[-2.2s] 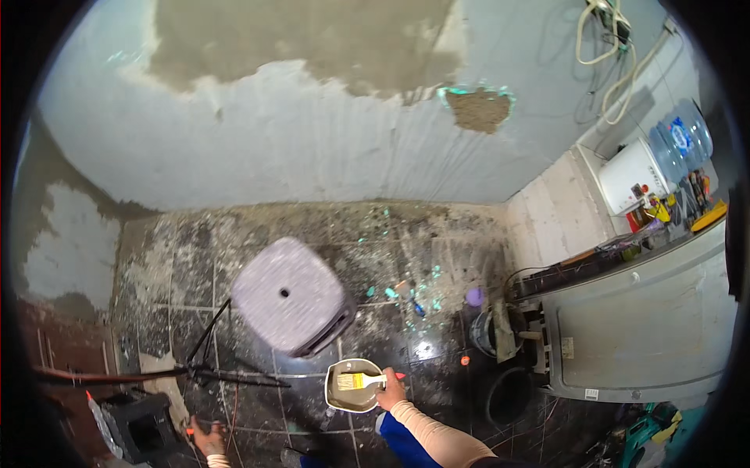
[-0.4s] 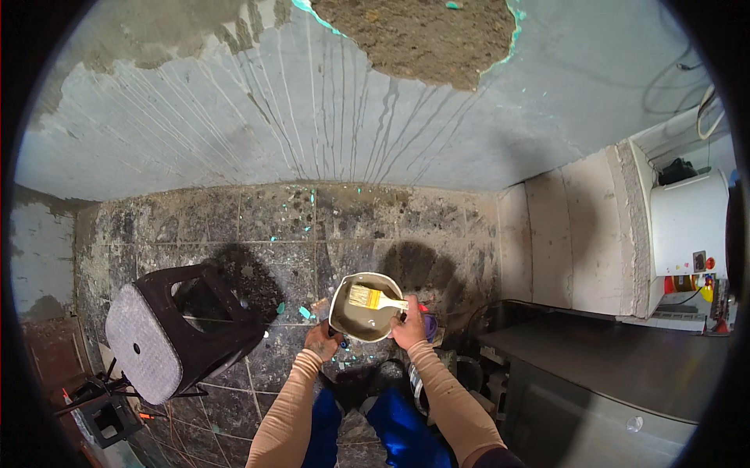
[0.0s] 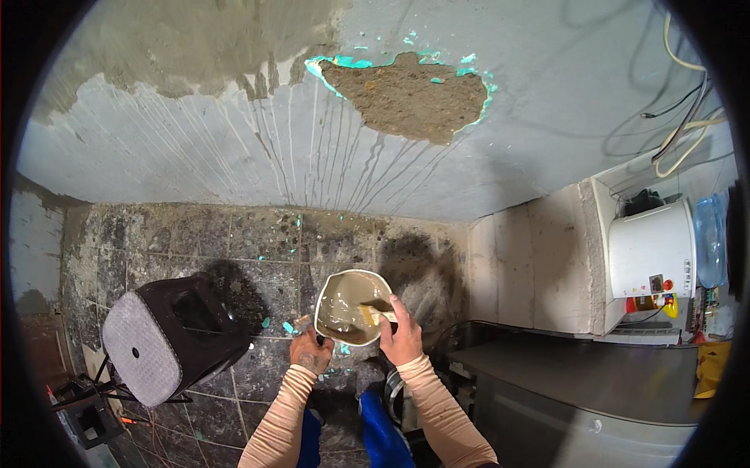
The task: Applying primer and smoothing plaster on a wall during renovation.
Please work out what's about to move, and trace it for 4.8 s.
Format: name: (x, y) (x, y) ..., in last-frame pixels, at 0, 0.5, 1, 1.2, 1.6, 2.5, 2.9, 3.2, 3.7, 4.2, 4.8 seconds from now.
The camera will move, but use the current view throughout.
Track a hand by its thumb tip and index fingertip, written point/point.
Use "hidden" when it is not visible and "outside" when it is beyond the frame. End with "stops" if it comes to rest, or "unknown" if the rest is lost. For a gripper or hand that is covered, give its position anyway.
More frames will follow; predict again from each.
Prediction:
plastic dipper with dark handle: (354, 308) (380, 280) (400, 260) (393, 267) (395, 277) (392, 247) (385, 247) (381, 247) (383, 242) (389, 229) (376, 236)
paintbrush with yellow ferrule and red-tipped handle: (381, 316) (414, 279) (474, 121) (503, 106) (449, 174) (424, 252) (429, 216) (418, 255) (416, 237) (465, 88) (448, 121)
left hand: (326, 340)/(316, 329) (355, 321)/(343, 313) (376, 300)/(361, 295) (370, 309)/(356, 304) (373, 318)/(357, 313) (375, 295)/(358, 289) (370, 295)/(351, 291) (367, 295)/(350, 291) (368, 290)/(350, 285) (374, 279)/(358, 273) (360, 286)/(343, 281)
right hand: (385, 318)/(396, 296) (424, 283)/(423, 279) (496, 136)/(492, 131) (515, 132)/(513, 124) (460, 200)/(454, 195) (434, 247)/(434, 246) (446, 216)/(446, 215) (424, 251)/(424, 250) (443, 235)/(439, 228) (489, 101)/(486, 96) (469, 130)/(468, 130)

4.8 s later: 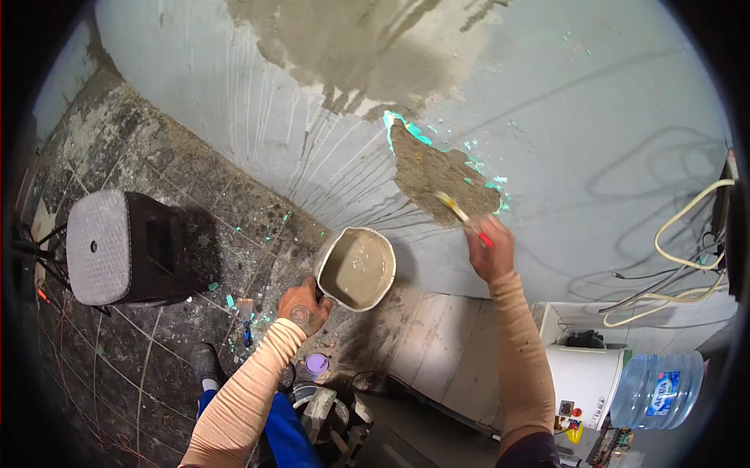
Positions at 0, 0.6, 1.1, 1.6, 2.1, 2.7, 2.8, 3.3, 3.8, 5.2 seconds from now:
plastic dipper with dark handle: (356, 269) (350, 255) (348, 256) (335, 262) (333, 265) (350, 258) (350, 255) (355, 262) (356, 273) (355, 273)
paintbrush with yellow ferrule and red-tipped handle: (461, 214) (364, 279) (447, 164) (428, 176) (430, 210) (367, 280) (367, 275) (489, 197) (507, 225) (372, 302)
left hand: (325, 302)/(312, 290) (319, 291)/(306, 277) (318, 290)/(307, 279) (308, 298)/(296, 288) (302, 300)/(291, 292) (319, 299)/(307, 287) (322, 296)/(311, 283) (323, 299)/(314, 288) (323, 308)/(314, 297) (320, 317)/(309, 301)
right hand: (472, 229)/(471, 228) (382, 277)/(382, 274) (462, 184)/(464, 182) (443, 198)/(441, 194) (444, 223)/(442, 220) (382, 278)/(383, 274) (396, 273)/(396, 270) (503, 215)/(503, 208) (516, 241)/(514, 234) (390, 296)/(391, 293)

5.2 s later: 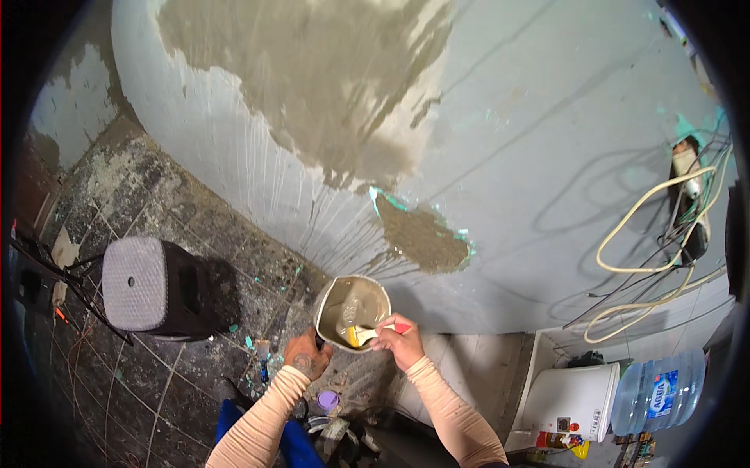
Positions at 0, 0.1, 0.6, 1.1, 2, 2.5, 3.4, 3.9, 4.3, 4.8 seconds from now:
plastic dipper with dark handle: (354, 312) (348, 308) (361, 280) (534, 168) (565, 145) (535, 57) outside outside hidden hidden
paintbrush with yellow ferrule and red-tipped handle: (368, 335) (364, 328) (435, 271) hidden (681, 122) (604, 78) hidden outside hidden hidden
left hand: (326, 347)/(318, 335) (320, 344)/(313, 332) (303, 325)/(291, 301) (449, 191)/(385, 151) (520, 180)/(453, 135) (468, 72)/(392, 60) outside outside unknown
right hand: (382, 329)/(383, 328) (385, 323)/(385, 321) (479, 276)/(477, 271) unknown

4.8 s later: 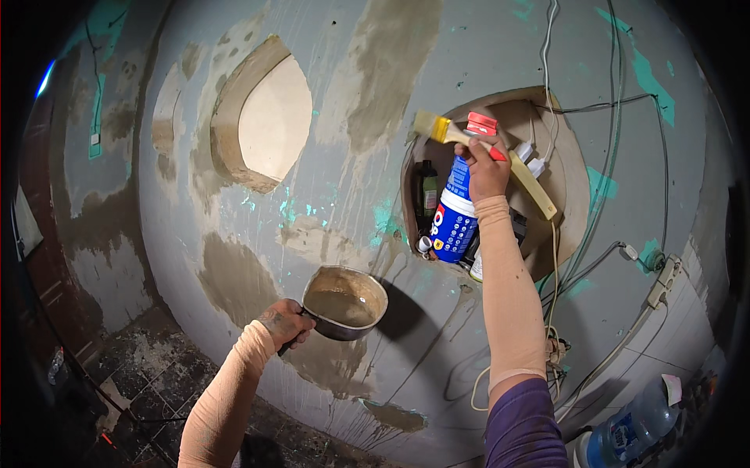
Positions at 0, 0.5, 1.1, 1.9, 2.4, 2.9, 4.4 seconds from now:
plastic dipper with dark handle: (345, 302) (345, 315) (337, 354) (320, 377) (292, 367) (279, 319) (244, 267)
paintbrush with yellow ferrule and red-tipped handle: (457, 135) (366, 293) (362, 360) (347, 379) (323, 358) (309, 304) (350, 9)
left hand: (313, 326)/(309, 329) (317, 338)/(313, 341) (311, 378)/(308, 380) (294, 400)/(292, 402) (264, 393)/(263, 394) (243, 344)/(245, 345) (215, 292)/(219, 294)
right hand: (467, 144)/(470, 143) (384, 284)/(384, 282) (368, 348)/(370, 348) (359, 364)/(360, 363) (337, 349)/(338, 348) (323, 290)/(322, 291) (352, 4)/(356, 3)

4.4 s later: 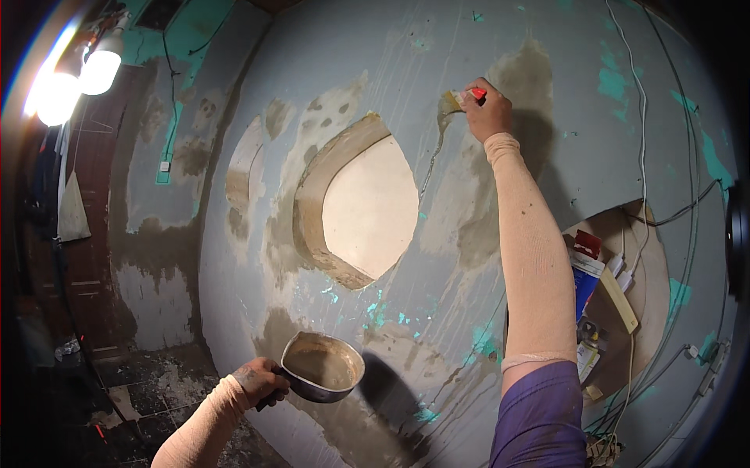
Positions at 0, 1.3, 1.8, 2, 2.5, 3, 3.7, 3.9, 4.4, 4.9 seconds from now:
plastic dipper with dark handle: (322, 366) outside outside outside outside outside outside outside outside outside
paintbrush with yellow ferrule and red-tipped handle: (463, 99) outside outside outside outside (551, 464) (555, 465) (557, 459) (585, 432) (585, 431)
left hand: (286, 385)/(289, 387) outside outside outside outside outside outside outside outside outside
right hand: (465, 94)/(469, 92) outside outside outside outside outside outside outside (597, 429)/(601, 424) (593, 439)/(596, 434)

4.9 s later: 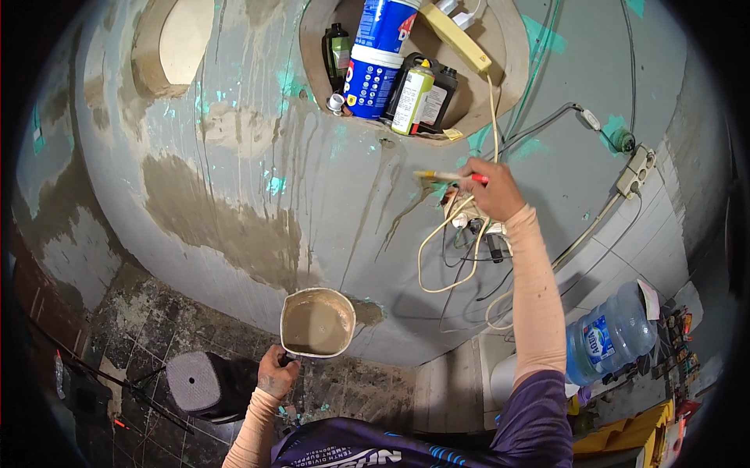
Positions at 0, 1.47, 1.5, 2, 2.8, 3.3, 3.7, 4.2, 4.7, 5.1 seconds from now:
plastic dipper with dark handle: (318, 323) (318, 318) (318, 317) (314, 326) (265, 385) (267, 383) (272, 376) (266, 386) (253, 382) (215, 384)
paintbrush with yellow ferrule and red-tipped handle: (449, 175) (413, 157) (416, 157) (365, 276) (287, 399) (315, 358) (332, 302) (332, 304) (266, 378) (235, 389)
left hand: (295, 363)/(290, 356) (299, 356)/(291, 351) (299, 356)/(291, 351) (298, 365)/(289, 358) (261, 418)/(250, 414) (261, 411)/(253, 404) (265, 403)/(259, 398) (261, 412)/(255, 409) (253, 410)/(246, 408) (221, 410)/(216, 411)
right hand: (463, 187)/(466, 181) (430, 168)/(430, 163) (431, 168)/(431, 163) (384, 279)/(383, 280) (287, 397)/(288, 394) (322, 355)/(320, 353) (332, 313)/(330, 310) (335, 316)/(332, 313) (266, 371)/(266, 370) (236, 384)/(235, 382)

